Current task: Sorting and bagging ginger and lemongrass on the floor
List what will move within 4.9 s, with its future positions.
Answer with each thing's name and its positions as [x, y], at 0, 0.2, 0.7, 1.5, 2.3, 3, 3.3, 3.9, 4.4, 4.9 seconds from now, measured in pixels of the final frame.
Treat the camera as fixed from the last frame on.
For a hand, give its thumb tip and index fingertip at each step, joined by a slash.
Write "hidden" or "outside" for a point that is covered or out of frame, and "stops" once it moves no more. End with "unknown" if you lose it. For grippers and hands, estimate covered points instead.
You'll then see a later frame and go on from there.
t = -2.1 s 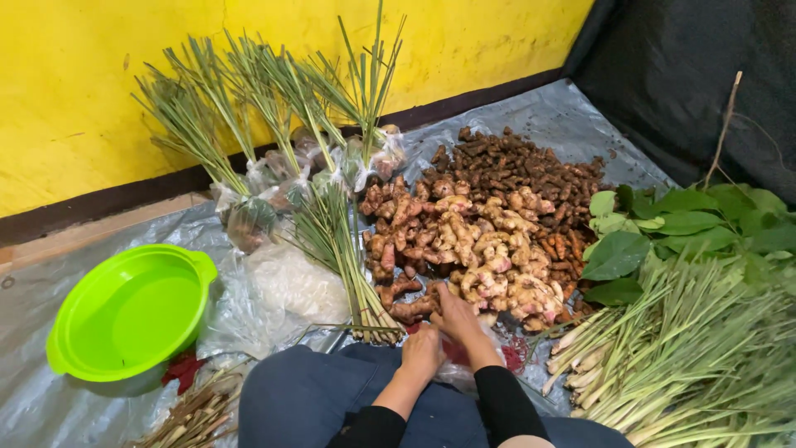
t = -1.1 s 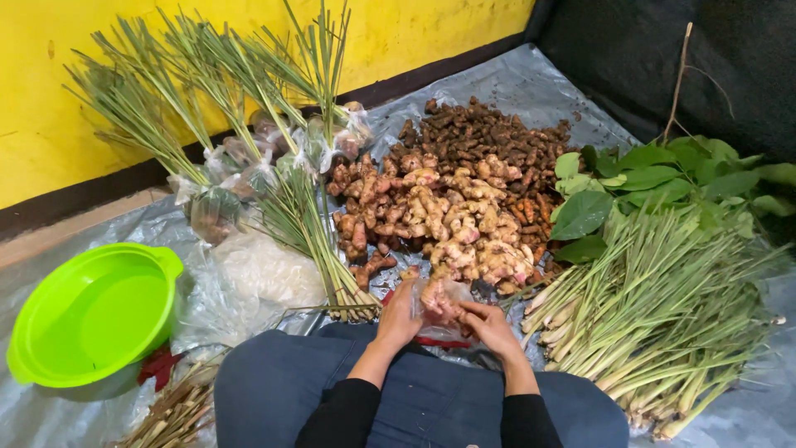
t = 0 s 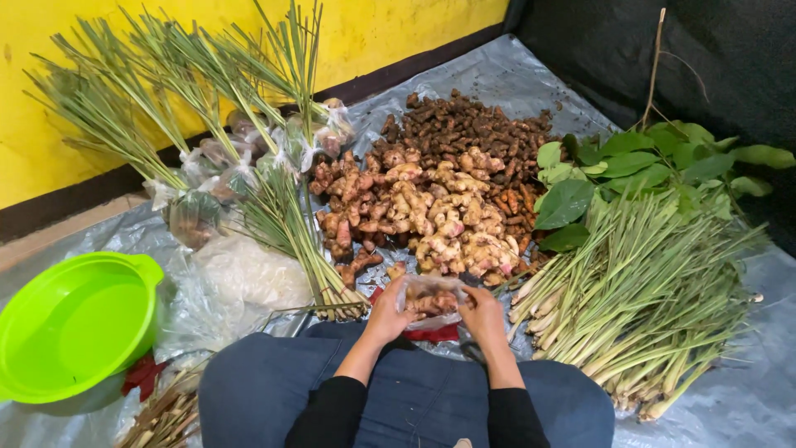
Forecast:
small pale ginger piece: hidden [471, 260] [465, 258] [423, 299] [419, 302] [421, 309] stops
large pale ginger clump: [490, 254] [490, 254] [490, 254] [490, 254] [490, 254] [490, 254] [487, 256] [484, 250] [464, 224] [466, 205]
right hand: [461, 307]/[461, 289] [470, 291]/[465, 276] [453, 265]/[451, 237] [428, 308]/[431, 278] [414, 318]/[421, 289] [480, 270]/[482, 266] [524, 267]/[521, 259] [483, 262]/[490, 260] [486, 238]/[487, 238] [504, 235]/[506, 233]

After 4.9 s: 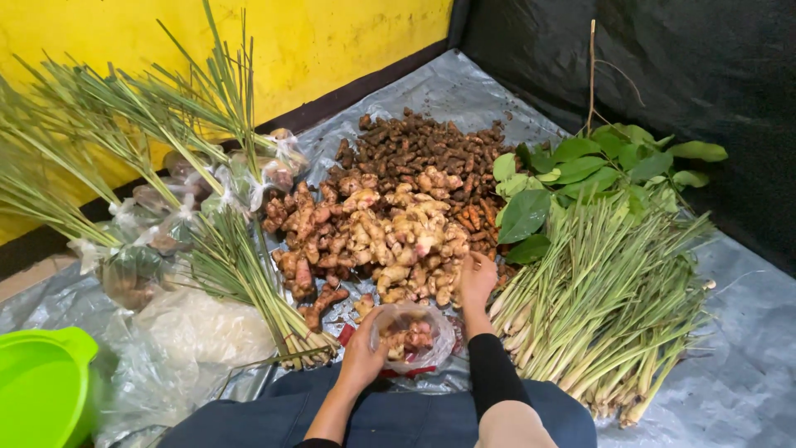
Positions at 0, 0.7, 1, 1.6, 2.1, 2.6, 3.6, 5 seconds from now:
yellowish knobby ginger clump: [440, 280] [453, 279] [462, 270] [408, 208] [398, 196] stops
right hand: [469, 254]/[471, 252] [467, 281]/[475, 279] [472, 272]/[480, 273] [405, 222]/[411, 220] [480, 279]/[479, 275] [449, 306]/[464, 289] [501, 293]/[503, 280] [476, 263]/[485, 262]

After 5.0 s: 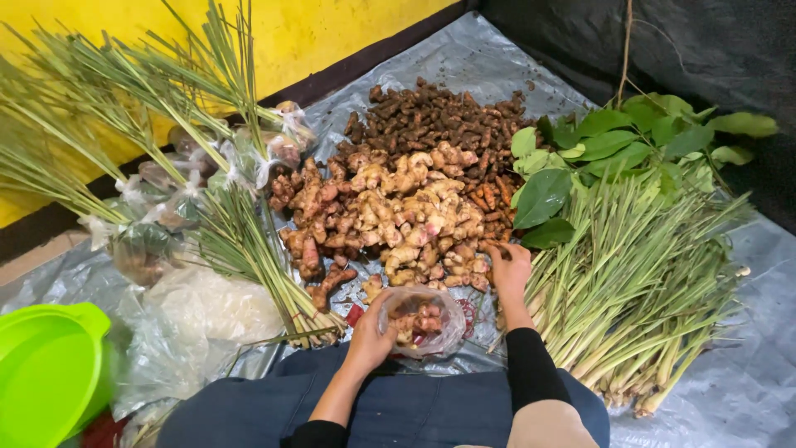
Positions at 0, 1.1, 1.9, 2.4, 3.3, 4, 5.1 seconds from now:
left hand: [391, 328]/[392, 290] [387, 330]/[387, 295] [377, 320]/[384, 290] [380, 324]/[386, 291] stops
right hand: [488, 246]/[498, 244] [436, 304]/[425, 295] [552, 235]/[549, 225] [517, 244]/[522, 244] [546, 220]/[570, 213] [532, 232]/[541, 228] [534, 212]/[555, 218]

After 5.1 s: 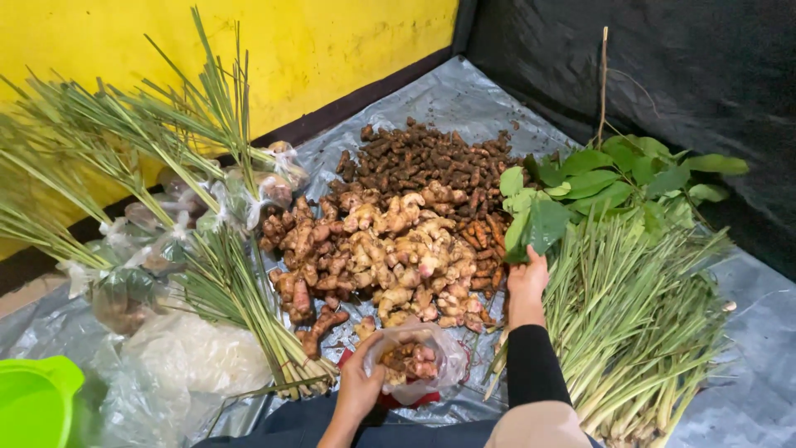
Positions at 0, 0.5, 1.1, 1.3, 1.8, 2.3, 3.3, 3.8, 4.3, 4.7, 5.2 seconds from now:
clear plastic bag: [417, 362] [412, 370] [415, 382] [413, 385] [403, 388] [405, 395] [407, 388] [401, 387] [395, 385] [396, 399] [417, 384]
dark green leaves: [540, 229] [413, 354] [395, 375] [396, 388] [405, 389] [407, 397] [403, 390] [398, 391] [395, 392] [392, 406] [417, 378]
small bunch of lemongrass stalks: hidden hidden hidden hidden hidden hidden [275, 322] [256, 330] [447, 294] [472, 399] [401, 315]
left hand: [378, 369]/[383, 333] [388, 376]/[386, 334] [379, 398]/[383, 356] [388, 420]/[393, 375] [374, 407]/[354, 379] [383, 399]/[371, 378] outside unknown
right hand: [524, 249]/[545, 255] [432, 347]/[423, 335] [415, 383]/[394, 365] [420, 369]/[405, 353] [434, 378]/[423, 356] [426, 385]/[423, 378] [302, 356]/[312, 344] [293, 363]/[290, 337] [419, 371]/[427, 342] [413, 402]/[412, 398] [375, 376]/[379, 378]

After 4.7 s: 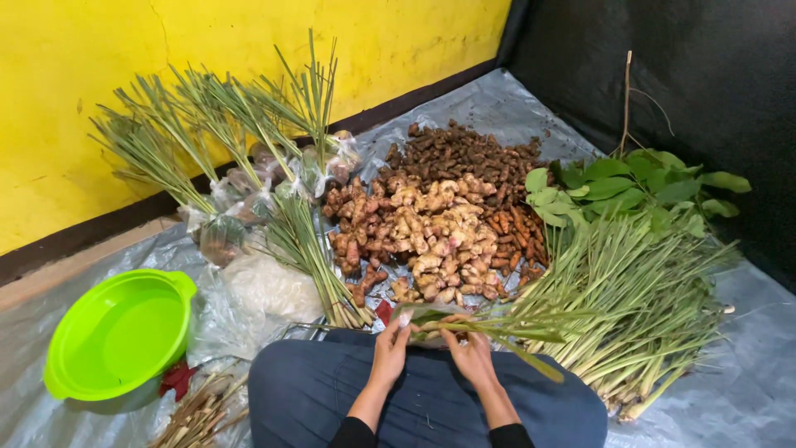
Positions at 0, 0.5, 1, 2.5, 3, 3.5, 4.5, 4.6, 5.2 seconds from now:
clear plastic bag: [429, 326] [444, 323] [425, 318] [428, 322] [413, 331] [418, 340] [420, 342] [420, 345] [411, 342]
dark green leaves: [427, 329] [445, 318] [412, 321] [432, 319] hidden hidden hidden hidden hidden
small bunch of lemongrass stalks: [488, 329] [436, 272] [450, 268] [483, 283] [399, 264] [465, 288] [484, 304] [480, 301] [471, 303]
left hand: [407, 325]/[413, 328] [407, 329]/[406, 311] [395, 317]/[398, 301] [410, 321]/[416, 310] [411, 318]/[414, 311] [417, 326]/[411, 326] [425, 351]/[427, 330] [416, 347]/[420, 334] [417, 350]/[409, 337]
right hand: [443, 326]/[442, 324] [412, 316]/[414, 319] [417, 301]/[426, 309] [449, 301]/[443, 297] [416, 316]/[409, 297] [421, 329]/[420, 329] [424, 327]/[423, 328] [420, 329]/[422, 326] [420, 330]/[420, 337]

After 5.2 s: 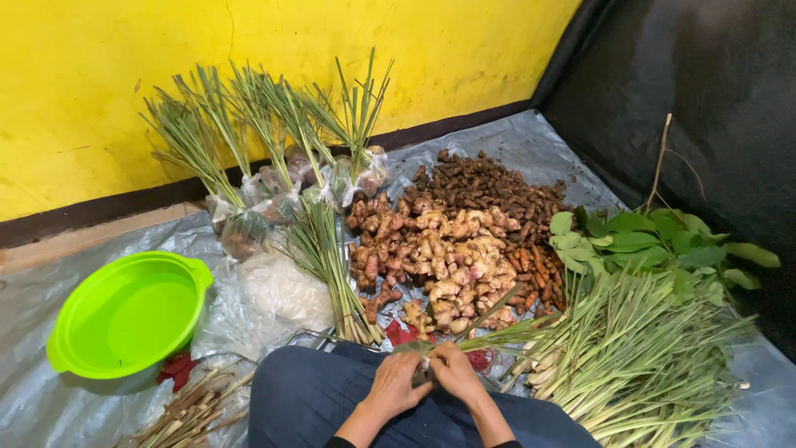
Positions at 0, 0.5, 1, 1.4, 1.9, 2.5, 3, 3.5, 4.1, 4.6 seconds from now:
small bunch of lemongrass stalks: [488, 339] [483, 333] [476, 322] [478, 325] [474, 331] [476, 342] [482, 341] [479, 332] [480, 324] [469, 322]
left hand: [428, 380]/[421, 365] [429, 361]/[424, 367] [414, 356]/[411, 365] [418, 348]/[421, 357] [428, 361]/[415, 363] [425, 365]/[421, 376] [432, 383]/[416, 396] [428, 387]/[410, 398] [406, 348]/[398, 365] [413, 362]/[419, 348]
right hand: [431, 359]/[430, 366] [435, 359]/[426, 357] [439, 352]/[431, 348] [426, 363]/[424, 353] [427, 367]/[421, 366] [440, 363]/[440, 361] [453, 354]/[452, 353] [449, 350]/[449, 345] [448, 358]/[446, 351] [421, 365]/[431, 355]

